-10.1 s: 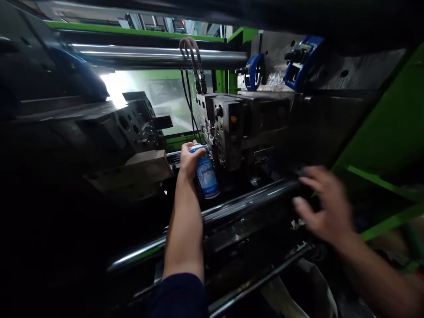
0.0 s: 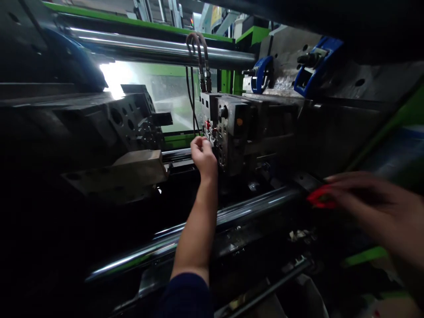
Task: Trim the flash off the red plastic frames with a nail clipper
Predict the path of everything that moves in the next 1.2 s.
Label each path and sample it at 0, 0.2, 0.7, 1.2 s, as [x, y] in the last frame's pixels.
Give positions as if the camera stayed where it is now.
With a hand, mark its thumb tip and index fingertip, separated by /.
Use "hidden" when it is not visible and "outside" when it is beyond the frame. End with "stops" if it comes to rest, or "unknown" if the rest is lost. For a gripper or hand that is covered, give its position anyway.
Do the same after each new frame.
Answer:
red plastic frame: [322, 197] [272, 202] [261, 217] [274, 234]
left hand: [207, 139]/[204, 138] [269, 207]/[257, 181] [260, 231]/[246, 204] [283, 260]/[270, 228]
right hand: [329, 186]/[329, 186] [275, 191]/[275, 187] [274, 218]/[279, 220] [277, 224]/[275, 232]

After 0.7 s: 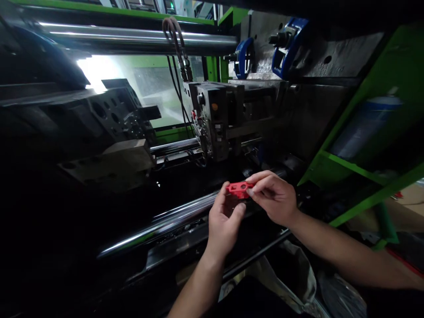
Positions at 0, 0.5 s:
red plastic frame: [240, 190] [248, 202]
left hand: [240, 202]/[229, 182] [255, 220]/[246, 198]
right hand: [248, 189]/[252, 190] [251, 193]/[248, 199]

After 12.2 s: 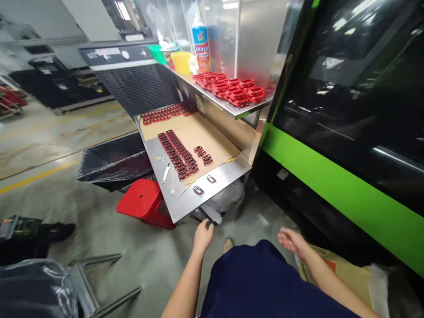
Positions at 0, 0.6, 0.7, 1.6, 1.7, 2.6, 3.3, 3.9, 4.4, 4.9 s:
red and black plastic frame: [198, 190] [196, 186] [196, 185] [197, 182] [194, 179] [193, 180] [185, 161] [186, 162] [174, 162] [176, 159]
red and black plastic frame: [211, 179] [211, 179] [211, 179] [211, 178] [211, 179] [211, 178] [201, 172] stops
left hand: [213, 223]/[209, 220] [213, 183]/[205, 174] [215, 180]/[208, 171] [201, 188]/[195, 175] [200, 186]/[189, 171] [198, 185]/[192, 175] [192, 173]/[177, 154] [193, 173]/[179, 155] [170, 160]/[177, 164] [172, 154]/[182, 159]
right hand: [277, 219]/[276, 223] [223, 168]/[225, 168] [225, 164]/[227, 164] [208, 184]/[210, 175] [208, 184]/[210, 175] [210, 181]/[211, 174] [203, 169]/[204, 173] [190, 168]/[188, 166] [219, 191]/[219, 192] [217, 194]/[221, 196]

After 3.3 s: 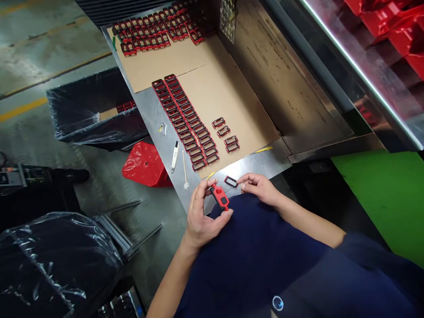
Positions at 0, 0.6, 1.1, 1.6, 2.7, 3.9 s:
red and black plastic frame: [220, 197] [222, 198] [197, 192] [202, 187] [222, 198] [218, 196]
left hand: [229, 209]/[205, 181] [230, 211]/[208, 182] [190, 188]/[200, 184] [192, 173]/[211, 182] [220, 205]/[230, 196] [219, 212]/[205, 180]
right hand: [238, 186]/[236, 184] [229, 209]/[224, 202] [250, 205]/[250, 205] [243, 200]/[248, 201] [219, 218]/[215, 185] [225, 215]/[223, 212]

